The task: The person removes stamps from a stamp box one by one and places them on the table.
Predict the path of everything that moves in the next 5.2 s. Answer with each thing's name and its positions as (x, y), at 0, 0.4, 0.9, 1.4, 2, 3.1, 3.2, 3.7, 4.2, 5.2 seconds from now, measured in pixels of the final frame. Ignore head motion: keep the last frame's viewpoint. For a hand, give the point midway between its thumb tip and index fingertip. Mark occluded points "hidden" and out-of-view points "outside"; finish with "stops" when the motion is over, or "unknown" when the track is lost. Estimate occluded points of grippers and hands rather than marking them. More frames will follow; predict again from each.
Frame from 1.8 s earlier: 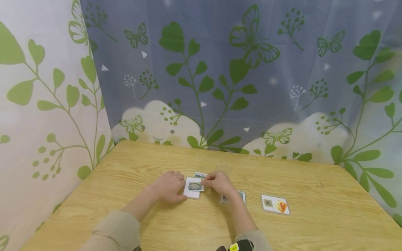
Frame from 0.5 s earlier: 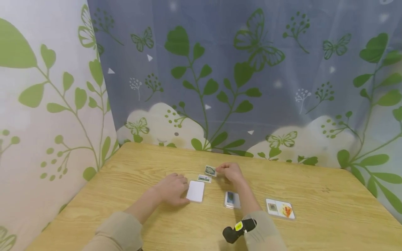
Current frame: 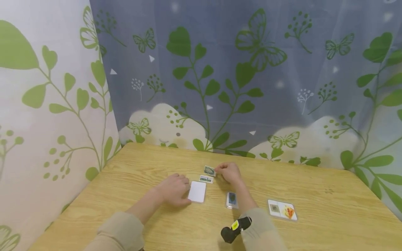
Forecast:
clear plastic stamp box lid: (228, 173) (228, 173) (228, 173) (228, 173) (228, 173) (228, 175) (228, 175) (228, 175) (227, 176) (220, 179)
right hand: (215, 168) (216, 168) (216, 169) (219, 168) (228, 163) (225, 173) (225, 173) (226, 174) (225, 174) (217, 177)

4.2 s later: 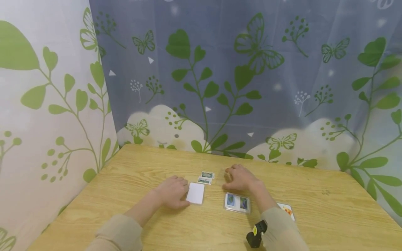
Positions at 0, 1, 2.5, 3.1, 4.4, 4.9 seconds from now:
clear plastic stamp box lid: (225, 177) (219, 180) (197, 191) stops
right hand: (223, 175) (216, 178) (199, 189) (197, 190) stops

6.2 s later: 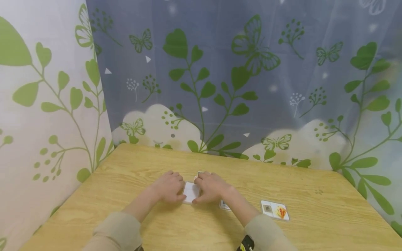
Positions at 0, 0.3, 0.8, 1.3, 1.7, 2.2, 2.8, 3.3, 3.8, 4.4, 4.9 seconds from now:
left hand: (184, 190) (183, 191) (183, 191) (183, 191) (184, 191) (190, 185) (195, 185) (204, 187) (212, 190) (218, 193) (222, 195)
right hand: (195, 189) (195, 190) (195, 190) (195, 191) (196, 188) (203, 182) (217, 179) (229, 180) (237, 183) (237, 192) (236, 197)

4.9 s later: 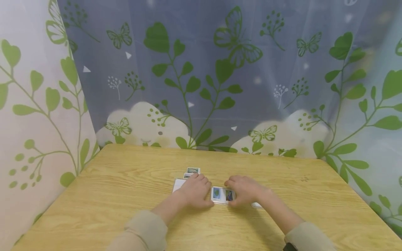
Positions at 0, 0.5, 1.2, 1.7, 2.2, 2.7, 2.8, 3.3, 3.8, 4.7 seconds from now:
right hand: (226, 190) (225, 192) (225, 193) (223, 192) (223, 192) (224, 193) (224, 193) (224, 193) (221, 192) (217, 192)

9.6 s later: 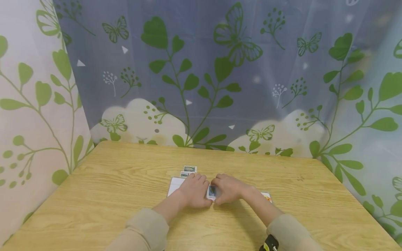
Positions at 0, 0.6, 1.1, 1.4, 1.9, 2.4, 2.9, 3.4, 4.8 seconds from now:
clear plastic stamp box lid: (214, 192) (214, 192) (213, 193) (213, 193) (214, 193) (217, 190) (222, 186) (228, 180) (237, 177)
right hand: (213, 190) (214, 189) (214, 189) (213, 189) (213, 189) (216, 185) (222, 180) (227, 174) (234, 173)

